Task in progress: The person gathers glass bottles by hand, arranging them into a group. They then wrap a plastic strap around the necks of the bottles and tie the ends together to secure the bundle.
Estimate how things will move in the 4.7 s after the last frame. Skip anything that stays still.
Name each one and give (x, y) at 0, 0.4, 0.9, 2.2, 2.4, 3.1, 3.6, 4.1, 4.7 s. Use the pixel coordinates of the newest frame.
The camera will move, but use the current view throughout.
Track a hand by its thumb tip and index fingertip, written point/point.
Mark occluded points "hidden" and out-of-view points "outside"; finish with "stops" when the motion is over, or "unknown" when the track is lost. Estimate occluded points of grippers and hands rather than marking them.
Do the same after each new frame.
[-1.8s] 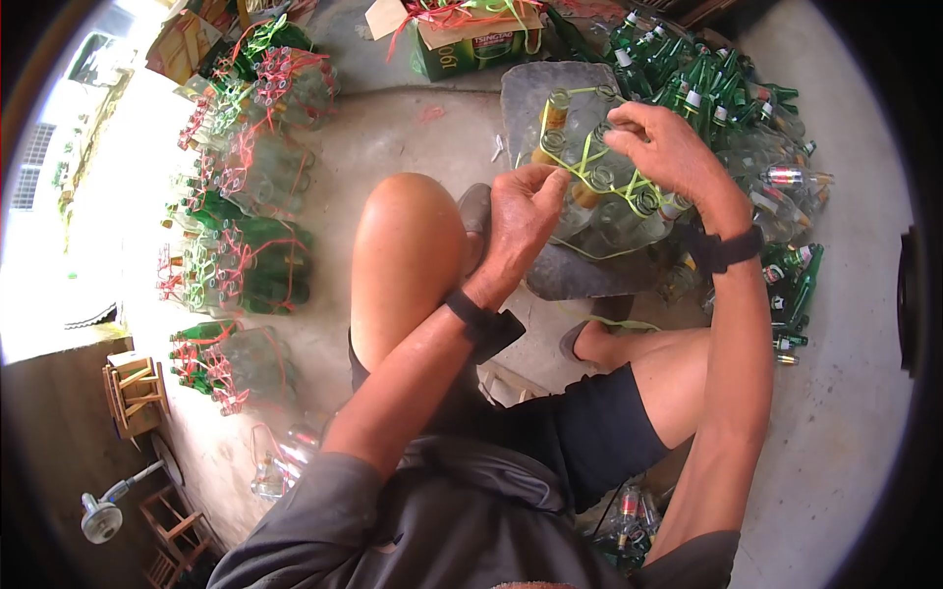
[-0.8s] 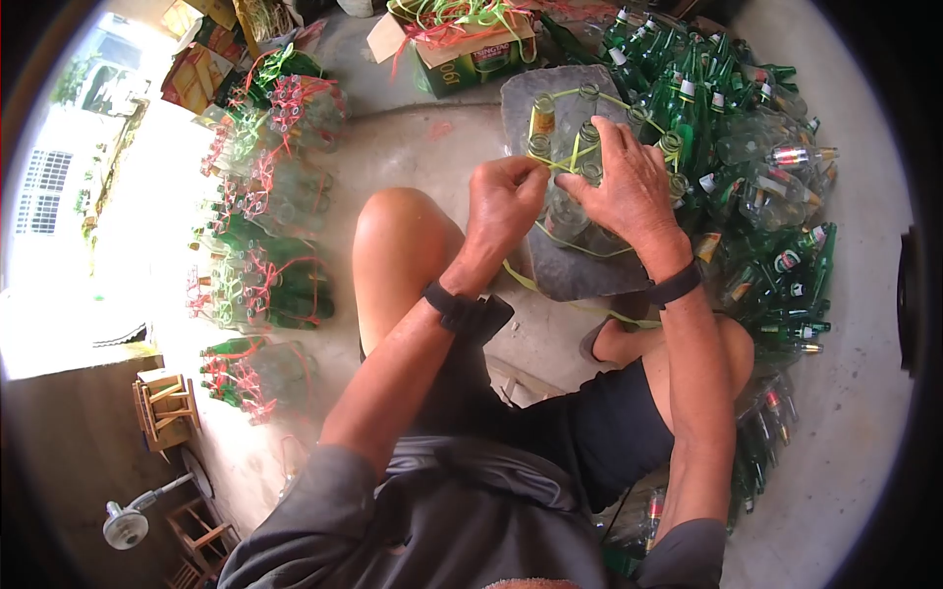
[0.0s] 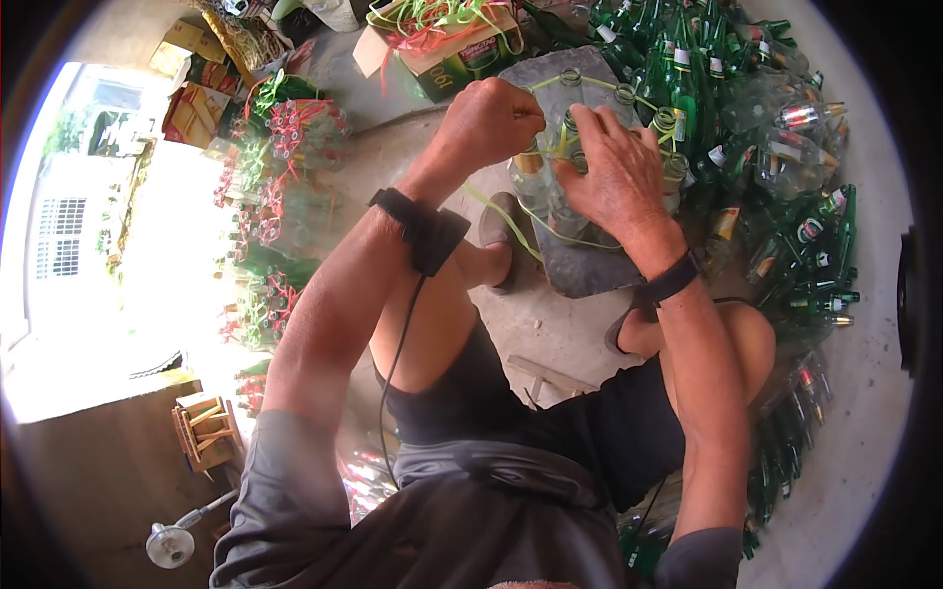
bundle of clear glass bottles: (572, 159) (570, 158) (569, 160) (599, 169) (597, 176) (585, 167) (576, 169) (575, 162) (575, 156)
light green plastic strap: (558, 147) (557, 153) (558, 153) (611, 211) (607, 218) (586, 217) (579, 216) (582, 214) (589, 217)
left hand: (533, 121)/(535, 122) (532, 126)/(533, 122) (523, 127)/(521, 122) (594, 216)/(599, 241) (595, 227)/(604, 224) (591, 226)/(591, 229) (588, 223)/(588, 245) (585, 225)/(590, 247) (590, 225)/(597, 246)
right hand: (570, 157)/(580, 125) (571, 160)/(581, 123) (584, 179)/(592, 128) (676, 151)/(666, 116) (690, 154)/(679, 122) (609, 232)/(599, 221) (607, 226)/(600, 215) (602, 220)/(607, 208) (607, 218)/(612, 199)

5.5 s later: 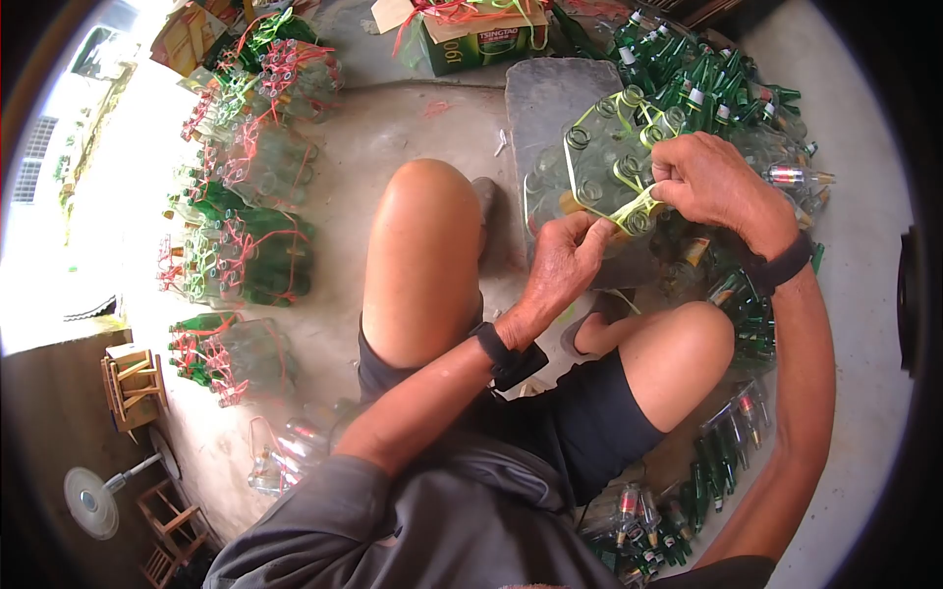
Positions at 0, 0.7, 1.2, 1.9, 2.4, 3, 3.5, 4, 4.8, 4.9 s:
bundle of clear glass bottles: (604, 165) (605, 164) (605, 166) (606, 171) (602, 169) (609, 174) (611, 182) (615, 179) stops
light green plastic strap: (626, 211) (624, 197) (624, 202) (621, 200) (617, 201) (608, 198) (601, 200) (615, 195) (603, 190) (600, 191)
left hand: (606, 222)/(610, 233) (608, 224)/(608, 233) (611, 222)/(613, 235) (617, 217)/(611, 245) (607, 216)/(606, 245) (585, 219)/(589, 234) (578, 223)/(578, 236) (586, 216)/(576, 213) (587, 173)/(583, 166) (578, 171)/(576, 167)
right hand: (669, 189)/(677, 182) (652, 156)/(654, 153) (649, 147)/(647, 144) (630, 146)/(627, 147) (632, 149)/(621, 151) (611, 208)/(628, 148) (615, 203)/(624, 154) (612, 197)/(628, 171) stops

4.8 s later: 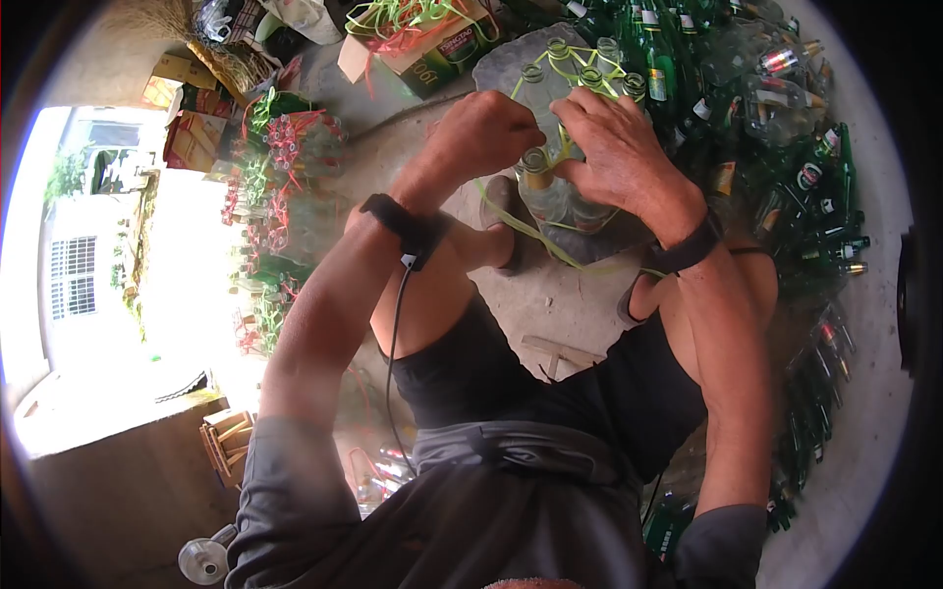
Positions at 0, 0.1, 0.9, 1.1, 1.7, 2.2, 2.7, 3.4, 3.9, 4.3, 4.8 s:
light green plastic strap: (561, 150) (561, 153) (559, 155) (560, 164) (574, 164) (605, 174) (597, 185) (581, 177) (583, 178) (604, 170) (601, 159)
left hand: (536, 141)/(534, 136) (528, 143)/(529, 140) (520, 148)/(532, 160) (516, 143)/(534, 157) (529, 153)/(546, 166) (596, 186)/(607, 180) (588, 189)/(593, 192) (590, 183)/(589, 199) (585, 187)/(585, 205) (591, 184)/(595, 197) (590, 184)/(600, 198)
right hand: (574, 154)/(569, 124) (574, 156)/(569, 124) (571, 164)/(561, 109) (594, 184)/(600, 146) (601, 179)/(614, 152) (658, 158)/(654, 122) (630, 152)/(614, 138) (610, 185)/(598, 179) (605, 172)/(611, 160) (643, 147)/(655, 133) (616, 106)/(621, 99)

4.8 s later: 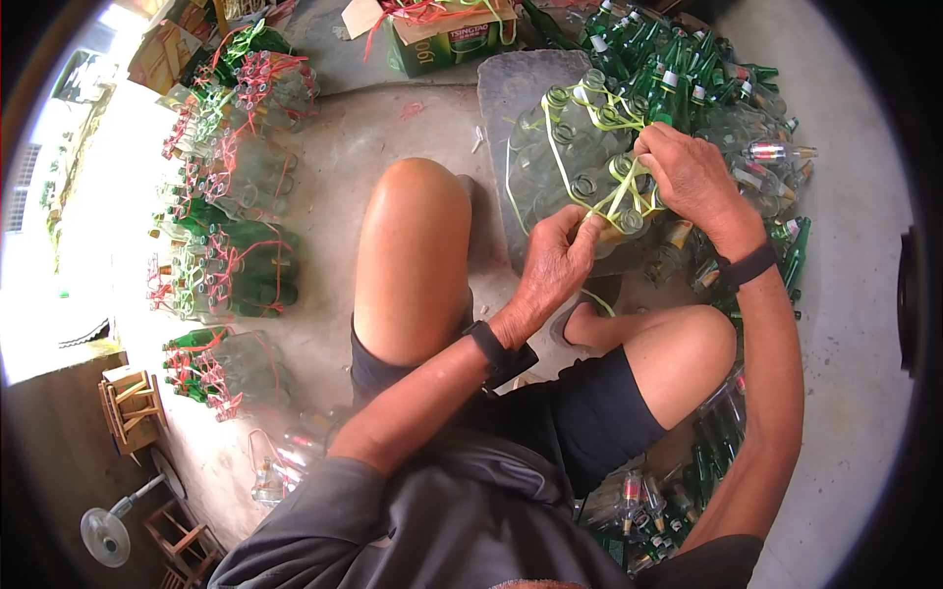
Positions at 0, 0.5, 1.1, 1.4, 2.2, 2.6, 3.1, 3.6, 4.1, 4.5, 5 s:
bundle of clear glass bottles: (582, 159) (584, 158) (589, 160) (588, 161) (587, 160) (584, 161) (585, 168) (587, 171) (598, 167) (605, 173) (601, 174)
light green plastic strap: (613, 197) (615, 197) (617, 195) (616, 196) (610, 198) (604, 202) (597, 201) (590, 201) (615, 196) (609, 184) (597, 189)
left hand: (599, 218)/(598, 231) (601, 213)/(600, 232) (601, 216)/(606, 225) (599, 217)/(608, 219) (602, 217)/(609, 225) (592, 221)/(598, 228) (577, 221)/(587, 224) (561, 224)/(568, 226) (590, 198)/(579, 202) (592, 167)/(592, 164) (570, 168)/(565, 162)
right hand: (645, 157)/(650, 152) (645, 144)/(645, 143) (645, 144)/(642, 140) (647, 147)/(643, 142) (626, 138)/(623, 136) (633, 146)/(624, 145) (605, 212)/(629, 146) (607, 208)/(627, 153) stops

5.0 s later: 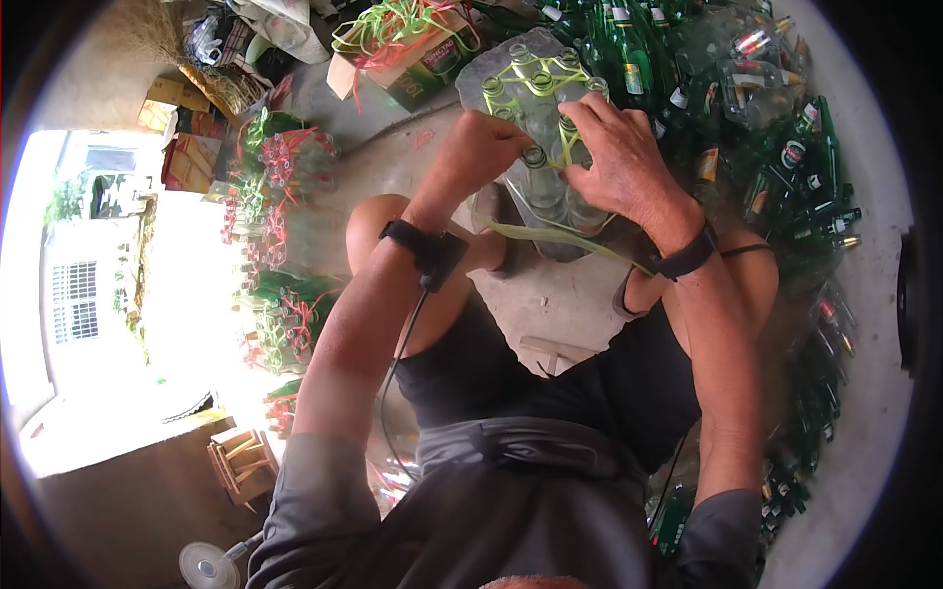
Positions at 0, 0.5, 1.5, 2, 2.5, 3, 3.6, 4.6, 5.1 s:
bundle of clear glass bottles: (551, 135) (544, 135) (540, 131) (535, 136) (529, 137) (522, 135) stops
left hand: (526, 143)/(524, 139) (512, 147)/(512, 148) (559, 160)/(570, 164) (563, 169)/(572, 157) (565, 168)/(569, 168) (562, 163)/(571, 189) (559, 167)/(568, 195) (563, 163)/(572, 173) (566, 161)/(571, 168)
right hand: (577, 162)/(567, 111) (573, 165)/(565, 108) (627, 145)/(614, 115) (636, 132)/(613, 97) (572, 148)/(562, 147) (576, 159)/(566, 158) (572, 150)/(569, 139) (608, 127)/(607, 112) (598, 110)/(601, 100)

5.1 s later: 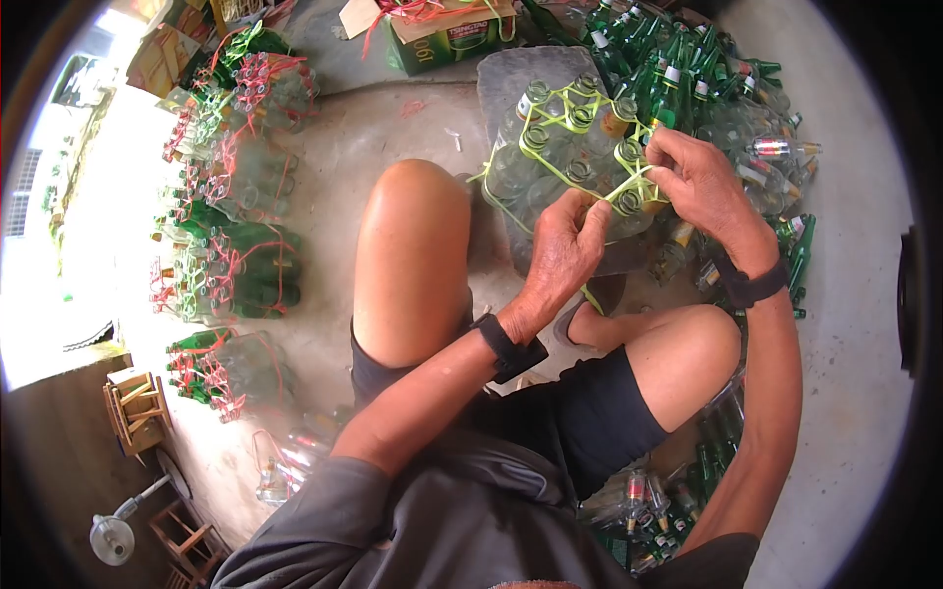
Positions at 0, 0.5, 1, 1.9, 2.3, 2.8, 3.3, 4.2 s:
bundle of clear glass bottles: (572, 156) (574, 155) (575, 155) (573, 162) (579, 164) (583, 165) (588, 168) (596, 175)
light green plastic strap: (620, 190) (619, 182) (611, 181) (603, 191) (598, 186) (595, 182) stops
left hand: (605, 203)/(601, 209) (603, 202)/(601, 213) (599, 202)/(601, 208) (585, 209)/(584, 213) (576, 203)/(575, 205) (564, 194)/(561, 194) (567, 189)/(563, 191) (588, 142)/(587, 135)
right hand: (657, 172)/(665, 164) (652, 141)/(648, 133) (632, 132)/(629, 133) (633, 178)/(638, 144) (603, 197)/(639, 141) (605, 192)/(638, 141) stops

